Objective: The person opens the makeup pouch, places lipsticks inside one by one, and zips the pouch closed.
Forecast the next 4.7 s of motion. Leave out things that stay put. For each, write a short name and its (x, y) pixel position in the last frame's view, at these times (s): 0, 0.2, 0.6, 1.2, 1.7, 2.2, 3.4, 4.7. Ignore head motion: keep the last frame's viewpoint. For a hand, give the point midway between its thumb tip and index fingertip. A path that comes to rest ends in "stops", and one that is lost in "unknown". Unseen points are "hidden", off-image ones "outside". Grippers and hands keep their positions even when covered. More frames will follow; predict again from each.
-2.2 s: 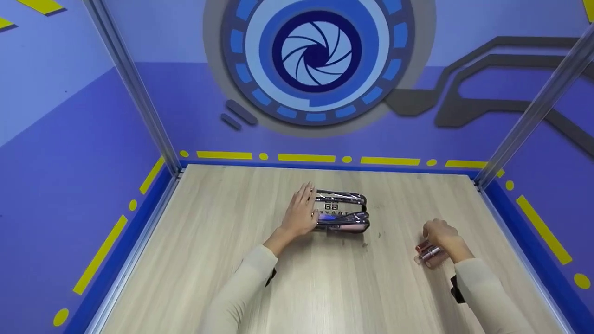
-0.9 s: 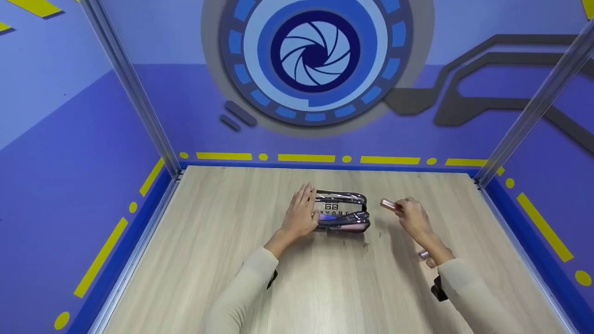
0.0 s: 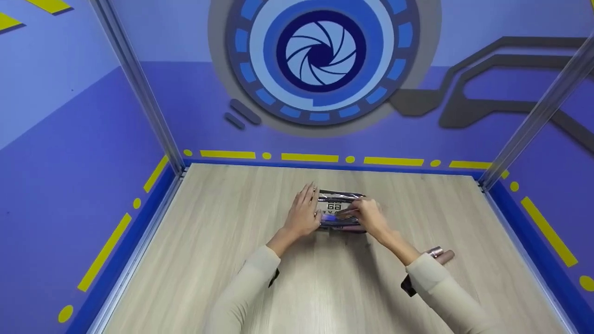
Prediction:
silver-pink lipstick: (432, 252) (432, 252) (432, 252) (432, 252) (423, 251) (411, 241) (406, 225) (342, 215)
right hand: (353, 215) (350, 218) (365, 210) (422, 245) (421, 254) (410, 246) (411, 229) (349, 216)

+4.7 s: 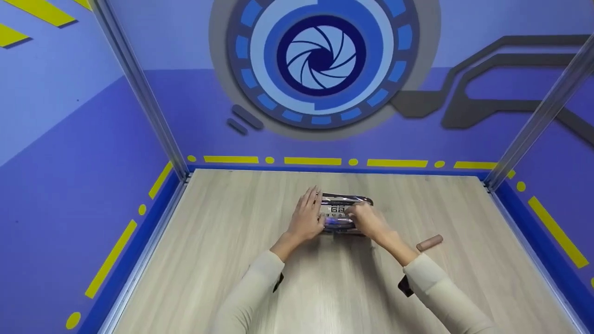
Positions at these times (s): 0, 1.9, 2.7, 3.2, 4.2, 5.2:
nude-brown lipstick: (430, 243) hidden (383, 199) (353, 216) hidden hidden

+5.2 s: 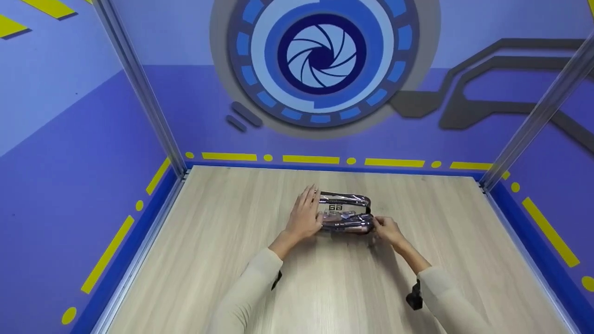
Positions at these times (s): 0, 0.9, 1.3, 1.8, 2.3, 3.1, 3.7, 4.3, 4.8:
right hand: (375, 227) (377, 227) (378, 221) (376, 214) (367, 210) (352, 212) (341, 211) (353, 204) (358, 210)

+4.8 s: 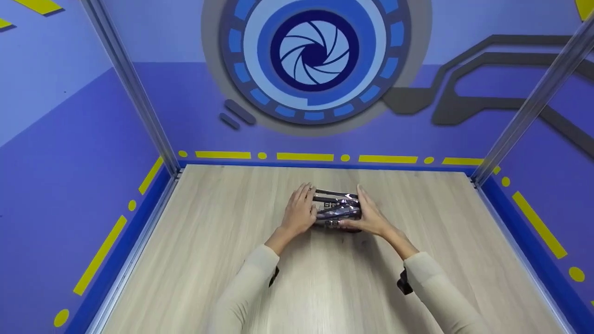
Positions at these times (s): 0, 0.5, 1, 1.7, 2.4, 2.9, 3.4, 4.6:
left hand: (318, 199) (333, 207) (340, 209) (338, 209) (331, 207) (316, 205) (317, 206) (291, 207)
right hand: (353, 206) (352, 205) (352, 205) (352, 206) (352, 207) (351, 206) (342, 204) (340, 202)

